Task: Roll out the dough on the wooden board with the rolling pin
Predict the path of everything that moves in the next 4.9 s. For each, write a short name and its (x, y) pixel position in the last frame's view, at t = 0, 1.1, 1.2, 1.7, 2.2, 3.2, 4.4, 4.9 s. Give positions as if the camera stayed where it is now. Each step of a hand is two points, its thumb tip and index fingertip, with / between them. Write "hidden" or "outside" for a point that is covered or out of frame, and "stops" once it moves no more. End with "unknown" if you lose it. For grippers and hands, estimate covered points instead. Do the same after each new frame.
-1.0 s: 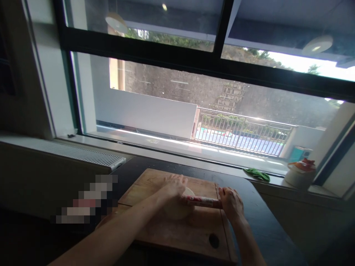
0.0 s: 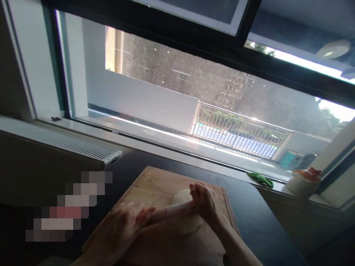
wooden rolling pin: (162, 214) (149, 205) (150, 205) (153, 192) (151, 202) (149, 199) (153, 188) (151, 193)
left hand: (148, 213)/(143, 221) (163, 191)/(158, 196) (163, 193)/(158, 198) (168, 181)/(166, 181) (170, 194)/(168, 197) (170, 192)/(170, 193) (173, 174)/(170, 170) (174, 183)/(171, 180)
right hand: (192, 186)/(193, 197) (183, 180)/(183, 182) (183, 186)/(183, 188) (181, 173)/(183, 177) (186, 186)/(185, 190) (186, 191)/(186, 184) (187, 180)/(187, 177) (190, 189)/(189, 185)

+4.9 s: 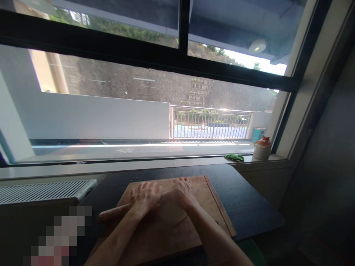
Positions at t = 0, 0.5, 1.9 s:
wooden rolling pin: (140, 206) (141, 200) (155, 191)
left hand: (160, 188)/(157, 187) (160, 181)/(157, 184) (166, 177)/(166, 183)
right hand: (176, 188)/(174, 185) (174, 182)/(175, 181) (180, 178)/(181, 177)

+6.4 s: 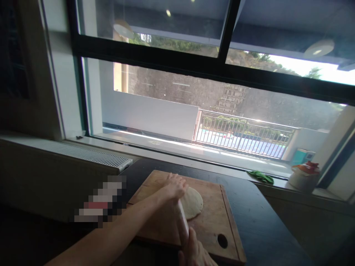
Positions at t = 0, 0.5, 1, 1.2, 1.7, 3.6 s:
wooden rolling pin: (181, 220) (187, 220) (167, 221) (174, 224) (179, 225) (141, 205)
left hand: (189, 184)/(185, 188) (192, 180)/(189, 186) (164, 190)/(171, 185) (167, 189)/(173, 187) (182, 183)/(185, 182) (133, 211)/(125, 213)

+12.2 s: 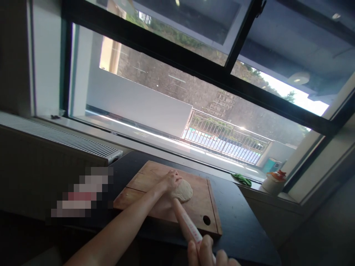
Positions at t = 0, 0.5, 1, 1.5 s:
wooden rolling pin: hidden hidden (223, 206) (211, 194)
round white dough: (181, 190) (182, 187) (178, 196) (177, 197)
left hand: (181, 179)/(184, 178) (181, 178)/(182, 179) (178, 182)/(181, 183) (172, 179)/(173, 182)

